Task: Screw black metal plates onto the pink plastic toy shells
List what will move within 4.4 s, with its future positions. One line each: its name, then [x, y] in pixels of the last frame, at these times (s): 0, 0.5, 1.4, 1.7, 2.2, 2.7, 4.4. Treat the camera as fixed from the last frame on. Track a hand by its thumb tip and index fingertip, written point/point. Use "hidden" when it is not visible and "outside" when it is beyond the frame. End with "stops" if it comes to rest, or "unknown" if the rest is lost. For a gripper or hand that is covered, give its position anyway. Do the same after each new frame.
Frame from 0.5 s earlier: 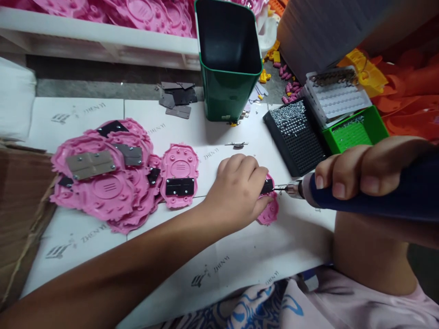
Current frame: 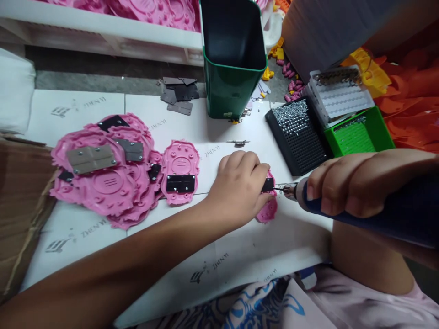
left hand: [270, 193]/[265, 173] [268, 195]/[268, 172] [267, 194]/[268, 171] [268, 195]/[267, 170] [269, 196]/[267, 170] [262, 190]/[269, 170] [273, 202]/[275, 171]

